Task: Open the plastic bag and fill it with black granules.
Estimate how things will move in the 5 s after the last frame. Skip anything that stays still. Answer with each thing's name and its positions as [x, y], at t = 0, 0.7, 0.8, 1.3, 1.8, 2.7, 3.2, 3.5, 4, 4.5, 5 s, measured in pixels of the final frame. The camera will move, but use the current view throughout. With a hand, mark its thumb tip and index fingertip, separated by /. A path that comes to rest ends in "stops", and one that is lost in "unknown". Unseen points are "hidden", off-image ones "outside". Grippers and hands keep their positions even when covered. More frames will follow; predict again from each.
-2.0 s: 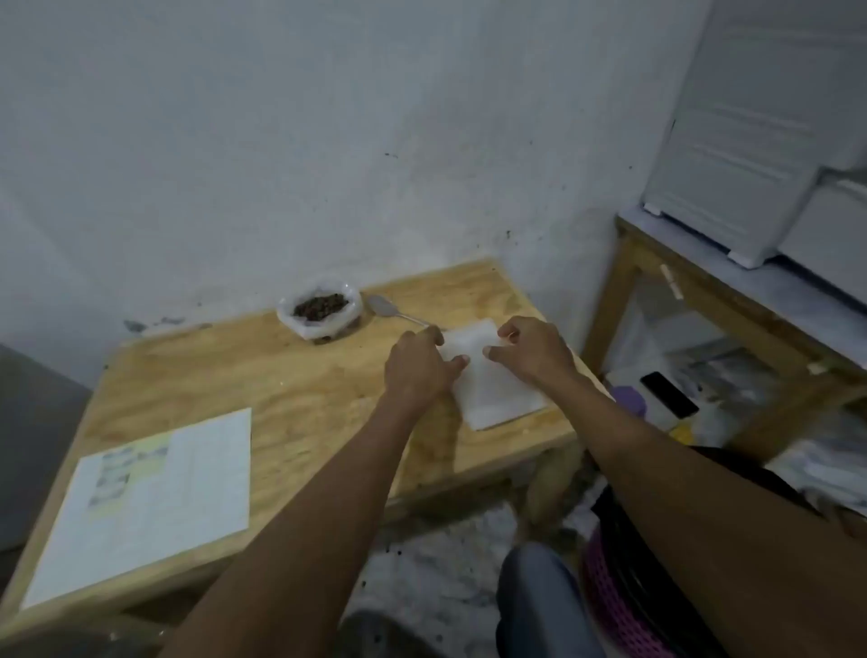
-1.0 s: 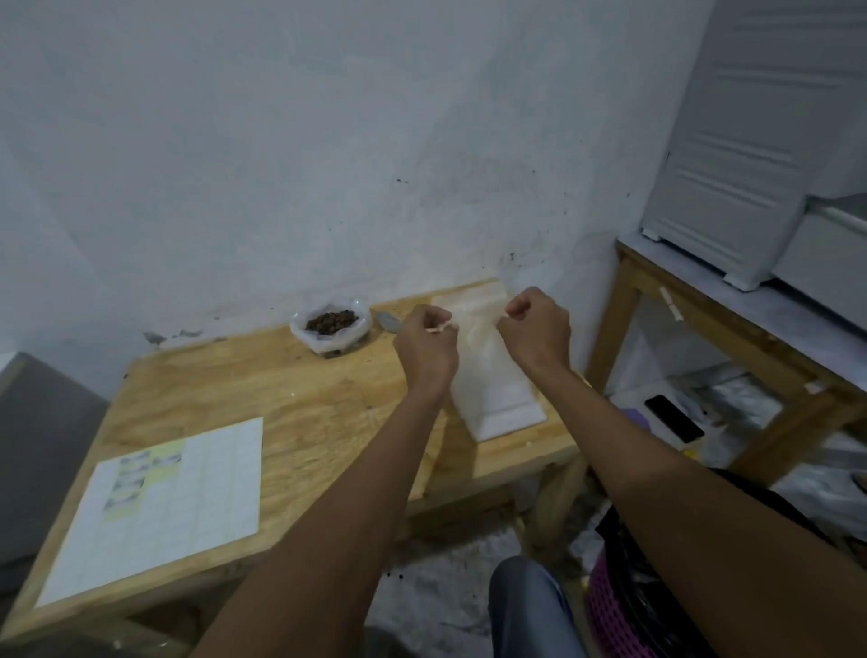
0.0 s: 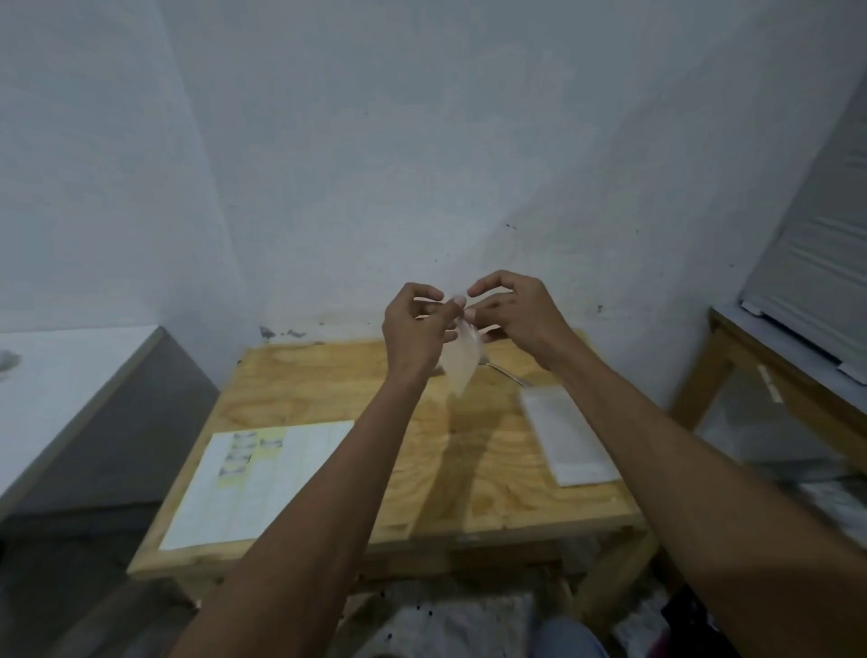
translucent plastic zip bag: [461, 353] [451, 351] [454, 355] [453, 355] [452, 349] [435, 327] [418, 334] [399, 342] [396, 343] [389, 346] [393, 357]
metal spoon: [501, 372] [501, 372] [501, 372] [501, 372] [501, 372] [501, 372] [501, 372] [501, 372] [487, 361] [465, 317] [444, 349]
left hand: [459, 299]/[441, 303] [429, 321]/[434, 313] [435, 320]/[434, 312] [431, 334]/[438, 313] [432, 331]/[437, 308] [473, 349]/[432, 280] [459, 355]/[414, 298] [443, 349]/[393, 300] [436, 350]/[389, 310] [430, 355]/[383, 311] [432, 364]/[389, 324]
right hand: [473, 320]/[473, 302] [456, 327]/[446, 319] [454, 322]/[444, 316] [464, 331]/[445, 314] [472, 324]/[452, 303] [461, 309]/[449, 287] [448, 326]/[431, 309] [494, 339]/[487, 336] [498, 367]/[491, 368] [483, 328]/[475, 321] [460, 348]/[448, 351]

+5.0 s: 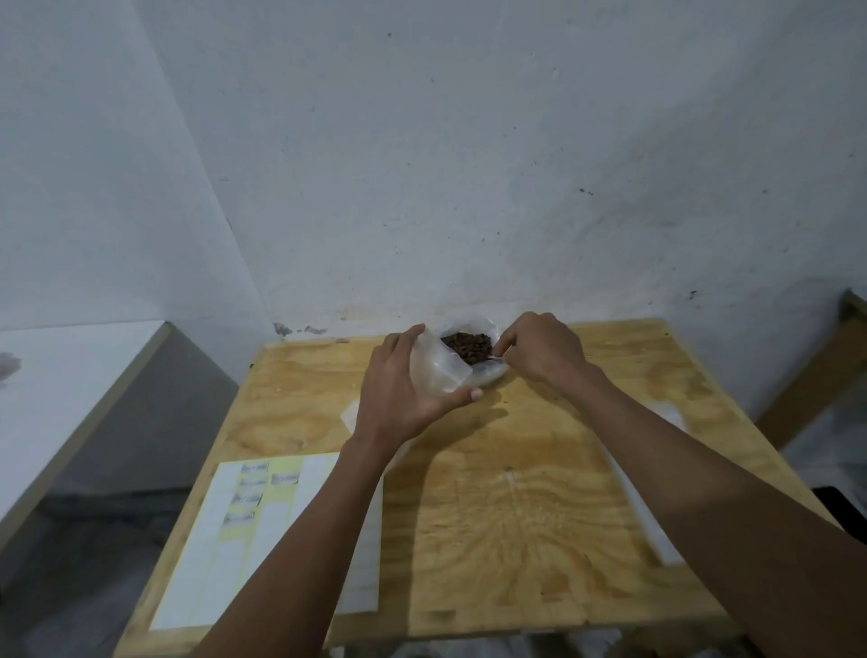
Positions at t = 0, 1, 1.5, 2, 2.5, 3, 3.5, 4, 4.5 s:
translucent plastic zip bag: [431, 374] [440, 370] [433, 365] [443, 370] [446, 369] [439, 369] [443, 361] [435, 360] [442, 370]
metal spoon: [494, 357] [495, 343] [491, 332] [495, 346] [490, 359] [492, 341] [491, 346] [501, 333] [484, 354]
left hand: [482, 389]/[424, 328] [492, 383]/[432, 336] [477, 376]/[416, 317] [489, 382]/[438, 328] [491, 379]/[441, 328] [481, 380]/[427, 333] [486, 372]/[425, 322] [478, 369]/[419, 321] [484, 384]/[441, 328]
right hand: [513, 354]/[498, 357] [516, 343]/[514, 344] [518, 333]/[502, 330] [522, 352]/[513, 352] [498, 359]/[514, 362] [510, 343]/[521, 353] [511, 343]/[496, 344] [530, 337]/[514, 332] [497, 351]/[488, 358]

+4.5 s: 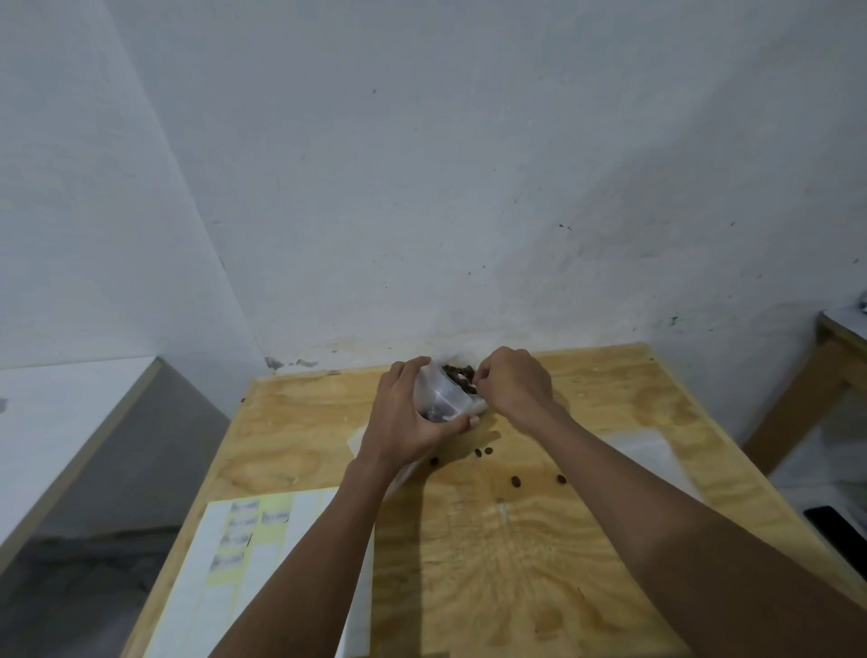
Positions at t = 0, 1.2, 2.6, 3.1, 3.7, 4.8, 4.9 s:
translucent plastic zip bag: [432, 402] [431, 394] [402, 394] [448, 408] [459, 418] [474, 544] [477, 561]
metal spoon: [473, 384] [468, 384] hidden [501, 407] stops
left hand: [473, 414]/[430, 360] [481, 404]/[424, 354] [446, 372]/[380, 329] [421, 328]/[412, 321] [448, 326]/[431, 324] [447, 478]/[439, 445] [449, 496]/[438, 462]
right hand: [486, 380]/[478, 387] [480, 381]/[484, 383] [427, 359]/[432, 355] [448, 320]/[448, 314] [460, 320]/[465, 313] [496, 468]/[476, 450] [494, 485]/[475, 467]

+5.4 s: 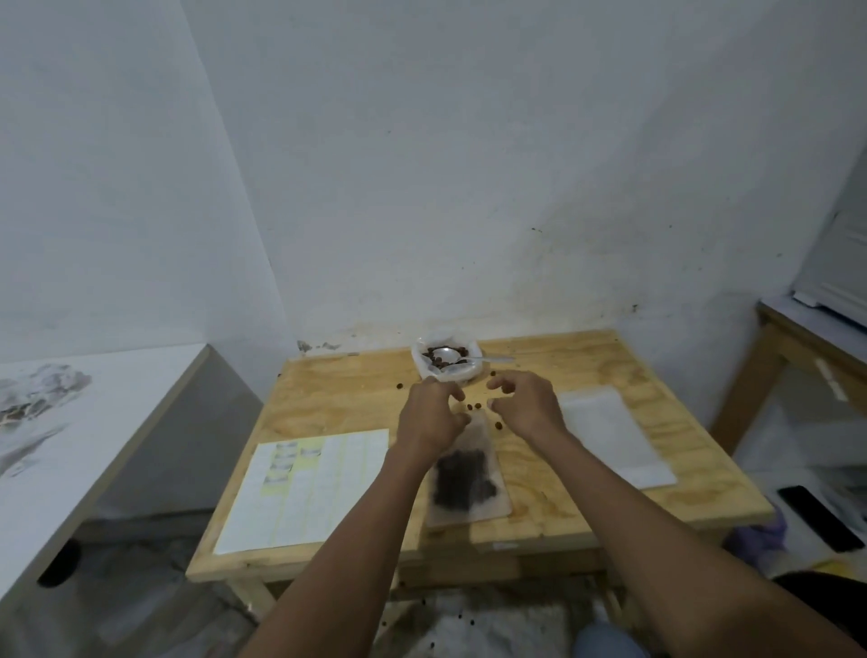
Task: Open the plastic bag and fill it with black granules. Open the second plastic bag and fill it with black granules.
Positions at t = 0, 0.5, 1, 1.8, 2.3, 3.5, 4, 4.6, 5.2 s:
translucent plastic zip bag: hidden [611, 446] [608, 433] [496, 364] [489, 380] [481, 369] [481, 366] [462, 343] [423, 360]
left hand: [469, 415]/[461, 397] [584, 406]/[556, 396] [576, 388]/[553, 371] [484, 325]/[470, 311] [482, 326]/[462, 327] [465, 344]/[466, 337] [459, 352]/[466, 331] [491, 365]/[459, 311] [455, 366]/[409, 320]
right hand: [490, 401]/[487, 386] [607, 402]/[629, 389] [625, 390]/[628, 398] [523, 345]/[518, 326] [490, 348]/[498, 324] [484, 351]/[462, 343] [497, 346]/[479, 331] [487, 323]/[473, 306] [476, 326]/[471, 324]

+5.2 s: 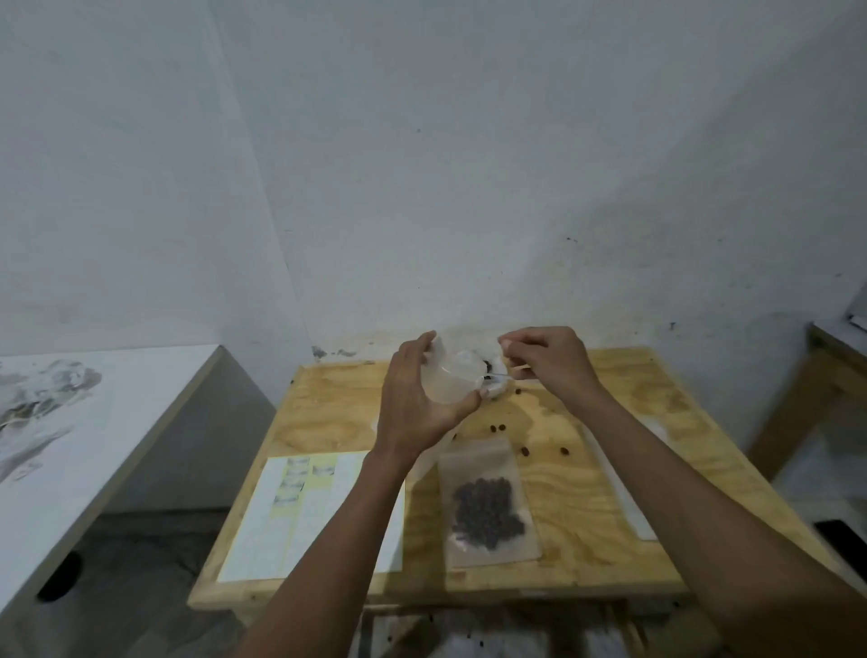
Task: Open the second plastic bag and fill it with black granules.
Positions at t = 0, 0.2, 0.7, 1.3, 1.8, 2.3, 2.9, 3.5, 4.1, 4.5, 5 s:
translucent plastic zip bag: [450, 380] [428, 379] [436, 385] [458, 389] [455, 391] [453, 388] [448, 384] [457, 380] [452, 380] [448, 369] [458, 375]
metal spoon: [504, 376] [504, 376] [487, 367] [492, 375] [486, 375] [488, 351] [488, 340] [490, 379] [490, 349] [494, 337] [497, 364]
left hand: [485, 389]/[435, 336] [462, 388]/[417, 341] [466, 395]/[424, 355] [486, 395]/[446, 357] [486, 400]/[445, 359] [483, 396]/[438, 358] [479, 384]/[430, 348] [490, 378]/[446, 344] [481, 386]/[440, 355] [477, 374]/[431, 334] [485, 372]/[442, 344]
right hand: [508, 344]/[502, 342] [526, 367]/[524, 366] [504, 369]/[495, 367] [498, 377]/[492, 383] [493, 379]/[484, 382] [503, 356]/[497, 360] [512, 342]/[501, 340] [496, 376]/[496, 384] [507, 356]/[513, 363] [519, 342]/[508, 339] [516, 371]/[508, 373]

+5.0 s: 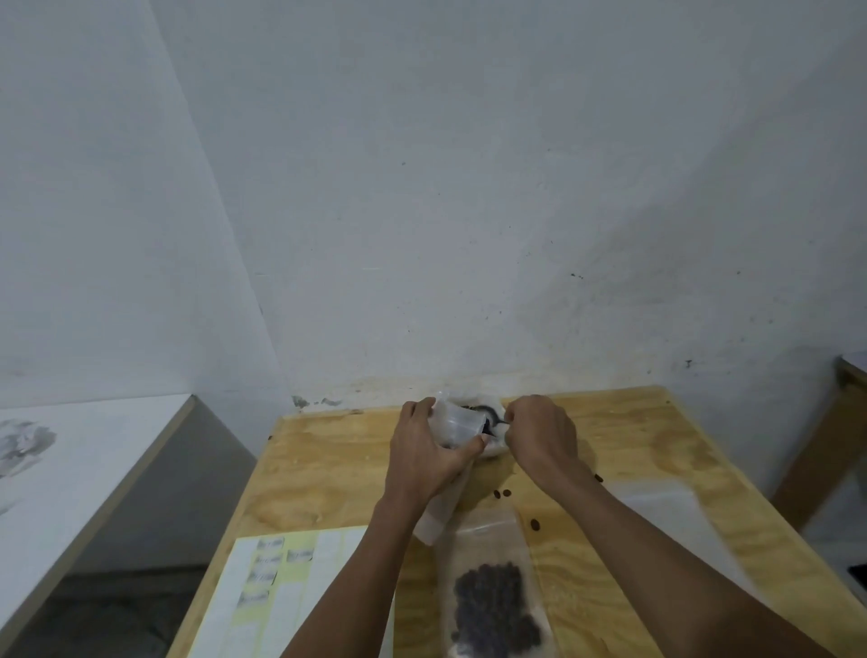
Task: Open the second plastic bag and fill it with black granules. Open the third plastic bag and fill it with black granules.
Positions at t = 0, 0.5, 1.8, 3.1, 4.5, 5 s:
translucent plastic zip bag: [454, 434] [449, 441] [424, 438] [486, 458] [493, 594] [495, 595]
metal spoon: [499, 422] [489, 435] [485, 431] hidden [496, 441] [496, 441]
left hand: [485, 434]/[435, 396] [481, 441]/[434, 399] [461, 435]/[400, 390] [473, 380]/[460, 375] [426, 527]/[455, 520] [480, 501]/[483, 481]
right hand: [519, 425]/[511, 427] [503, 430]/[514, 433] [506, 429]/[496, 441] [480, 382]/[487, 380] [510, 516]/[489, 507] [509, 503]/[511, 492]

